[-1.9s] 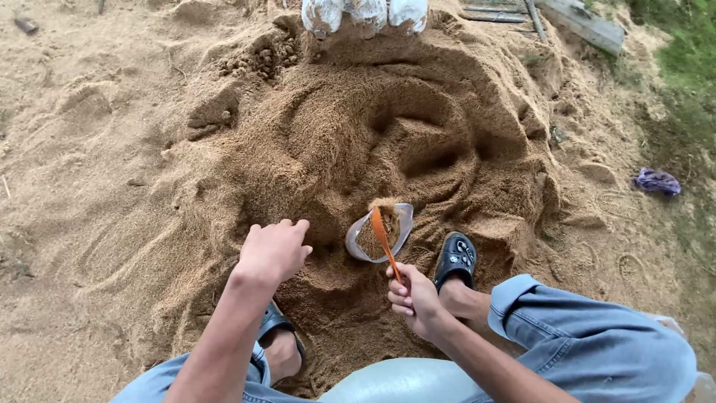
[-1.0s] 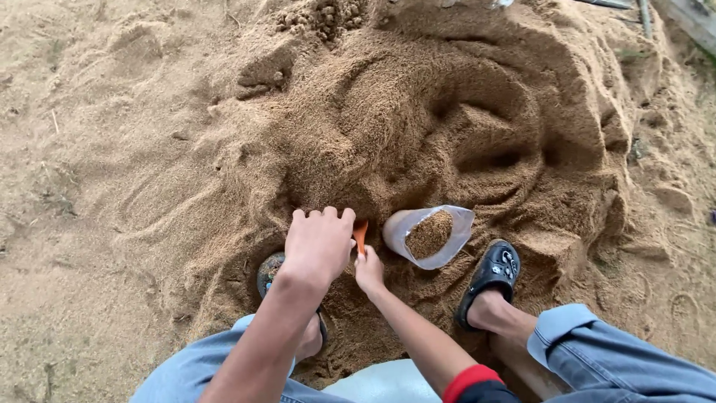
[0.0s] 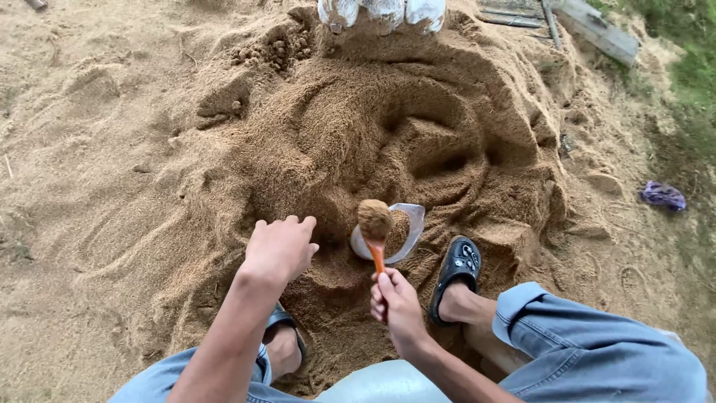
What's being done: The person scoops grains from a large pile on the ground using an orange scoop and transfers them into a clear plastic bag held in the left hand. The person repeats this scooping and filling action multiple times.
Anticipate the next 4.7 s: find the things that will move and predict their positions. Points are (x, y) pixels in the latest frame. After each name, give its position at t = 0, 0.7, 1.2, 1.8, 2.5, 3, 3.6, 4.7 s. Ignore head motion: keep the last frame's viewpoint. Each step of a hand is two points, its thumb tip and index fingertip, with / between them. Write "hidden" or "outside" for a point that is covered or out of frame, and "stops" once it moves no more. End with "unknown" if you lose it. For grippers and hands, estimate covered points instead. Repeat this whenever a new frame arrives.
orange plastic scoop: (376, 237) (332, 269) (328, 241) (330, 247) (395, 243) (408, 211) (397, 229) (400, 230)
clear plastic bag of grain: (390, 233) (390, 233) (390, 233) (390, 233) (390, 233) (388, 235) (382, 271) (382, 263)
left hand: (317, 247)/(307, 234) (314, 246)/(306, 229) (313, 251)/(306, 234) (311, 246)/(299, 230) (318, 255)/(308, 234) (386, 249)/(359, 258) (345, 271)/(346, 290) (352, 281)/(345, 288)
right hand: (382, 277)/(372, 281) (345, 294)/(339, 294) (327, 254)/(322, 251) (339, 275)/(331, 263) (411, 268)/(402, 286) (407, 237)/(410, 242) (418, 257)/(415, 262) (413, 253)/(419, 266)

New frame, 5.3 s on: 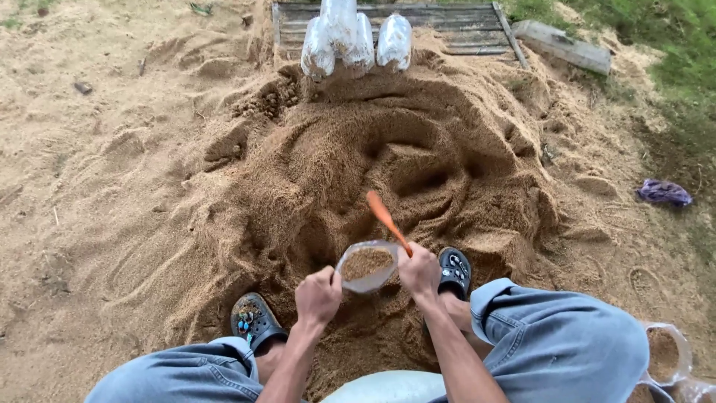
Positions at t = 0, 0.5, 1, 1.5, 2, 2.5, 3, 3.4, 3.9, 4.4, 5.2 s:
orange plastic scoop: (387, 221) (404, 204) (396, 216) (385, 216) (389, 218) (399, 205) (357, 205) (313, 241) (343, 295) (315, 283) (366, 270)
clear plastic bag of grain: (368, 266) (376, 255) (374, 262) (372, 250) (368, 259) (373, 251) (363, 255) stops
left hand: (336, 275)/(339, 284) (342, 262)/(345, 275) (360, 276)/(348, 281) (340, 272)/(347, 274) (342, 277)/(347, 277) (349, 277)/(356, 268) (344, 263)/(342, 255) (294, 263)/(292, 250) (291, 262)/(287, 251) (285, 259)/(278, 249) (285, 261)/(278, 256)
right hand: (399, 252)/(399, 264) (413, 234)/(410, 245) (404, 246)/(404, 252) (402, 242)/(398, 250) (398, 246)/(397, 249) (401, 233)/(402, 239) (380, 231)/(371, 245) (326, 270)/(321, 270) (357, 310)/(356, 311) (326, 296)/(326, 304) (377, 289)/(377, 303)

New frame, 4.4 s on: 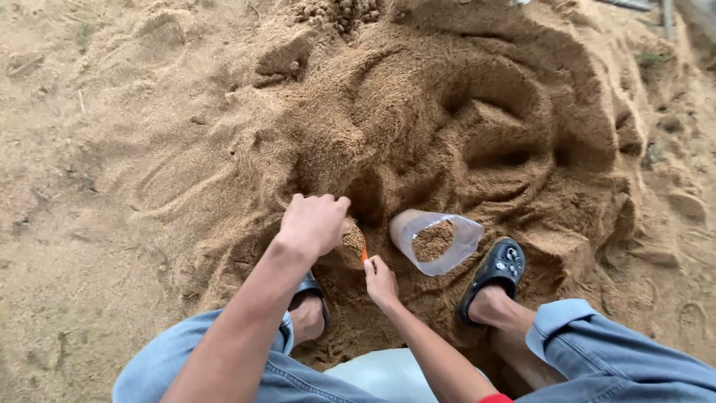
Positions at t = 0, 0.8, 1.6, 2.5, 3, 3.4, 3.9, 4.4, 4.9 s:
orange plastic scoop: (358, 244) (436, 260) (368, 258) (359, 243) (404, 253) (436, 258) (355, 268) (369, 255) (387, 237)
left hand: (348, 226)/(339, 210) (350, 231)/(341, 221) (351, 229)/(346, 213) (355, 226)/(352, 212) (356, 232)/(349, 216) (358, 234)/(351, 219) (353, 228)/(347, 210) (343, 229)/(338, 212) (364, 229)/(368, 209)
right hand: (368, 261)/(365, 268) (444, 284)/(442, 299) (377, 279)/(373, 281) (364, 260)/(357, 260) (410, 293)/(398, 287) (442, 285)/(435, 297) (368, 289)/(363, 286) (344, 256)/(342, 253) (397, 266)/(387, 259)

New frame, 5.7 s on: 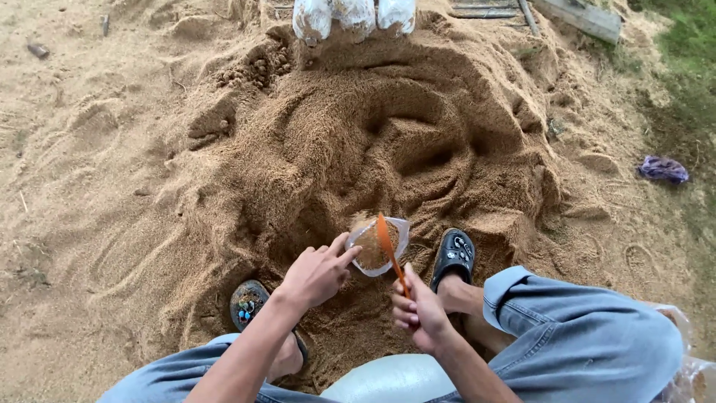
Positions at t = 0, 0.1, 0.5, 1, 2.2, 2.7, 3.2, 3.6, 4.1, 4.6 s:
orange plastic scoop: (389, 249) (394, 232) (405, 212) (398, 218) (364, 219) (418, 214) (412, 196) (399, 209) (367, 197) (342, 234)
clear plastic bag of grain: (376, 245) (377, 246) (376, 247) (372, 256) (342, 254) (332, 263) stops
left hand: (345, 270)/(361, 244) (353, 272)/(359, 248) (358, 261)/(347, 256) (339, 265)/(341, 261) (311, 265)/(313, 262) (307, 265)/(302, 265) (301, 269)/(303, 279) (299, 263)/(304, 269) (308, 259)/(295, 269) (297, 251)/(291, 266)
right hand: (408, 267)/(401, 293) (408, 258)/(406, 281) (405, 241)/(407, 244) (406, 248)/(407, 260) (374, 251)/(376, 257) (421, 234)/(416, 236) (416, 221)/(417, 209) (406, 226)/(402, 223) (380, 206)/(384, 219) (372, 233)/(372, 229)

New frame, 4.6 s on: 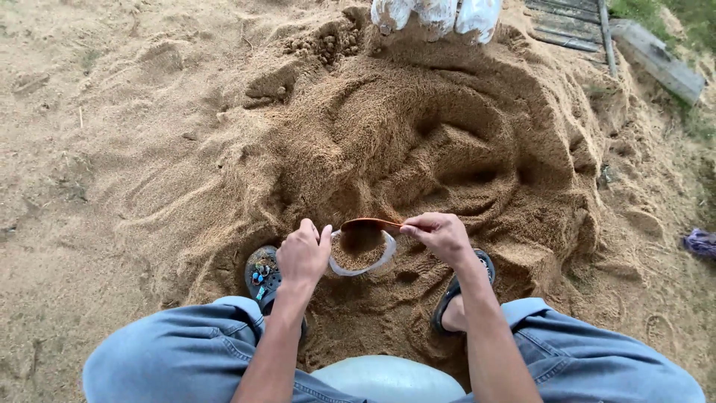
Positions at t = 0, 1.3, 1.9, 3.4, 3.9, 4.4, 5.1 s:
orange plastic scoop: (375, 223) (432, 210) (420, 227) (418, 218) (402, 214) (372, 214) (381, 200)
clear plastic bag of grain: (360, 251) (345, 246) (351, 245) (342, 247) stops
left hand: (328, 228)/(318, 242) (321, 239)/(314, 253) (337, 234)/(337, 208) (327, 255)/(311, 263) (319, 247)/(314, 244) (314, 233)/(303, 238) (317, 227)/(312, 236)
right hand: (405, 230)/(405, 226) (429, 233)/(429, 231) (420, 252)/(414, 253) (420, 241)/(418, 231) (408, 236)/(402, 238) (395, 224)/(397, 240) (400, 208)/(403, 212)

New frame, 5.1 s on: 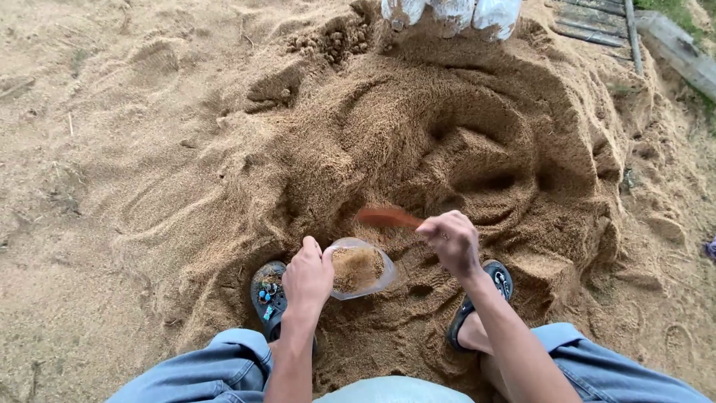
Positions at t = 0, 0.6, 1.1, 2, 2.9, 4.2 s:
orange plastic scoop: (396, 218) (399, 253) (405, 232) (370, 237) (394, 220) (405, 189)
left hand: (327, 250)/(322, 260) (328, 253)/(323, 264) (330, 254)/(321, 265) (326, 229)/(324, 265) (336, 252)/(340, 240) (340, 241)/(344, 244)
right hand: (417, 228)/(421, 231) (406, 274)/(403, 272) (401, 252)/(399, 250) (408, 240)/(405, 236) (414, 248)/(405, 233) (433, 211)/(427, 207)

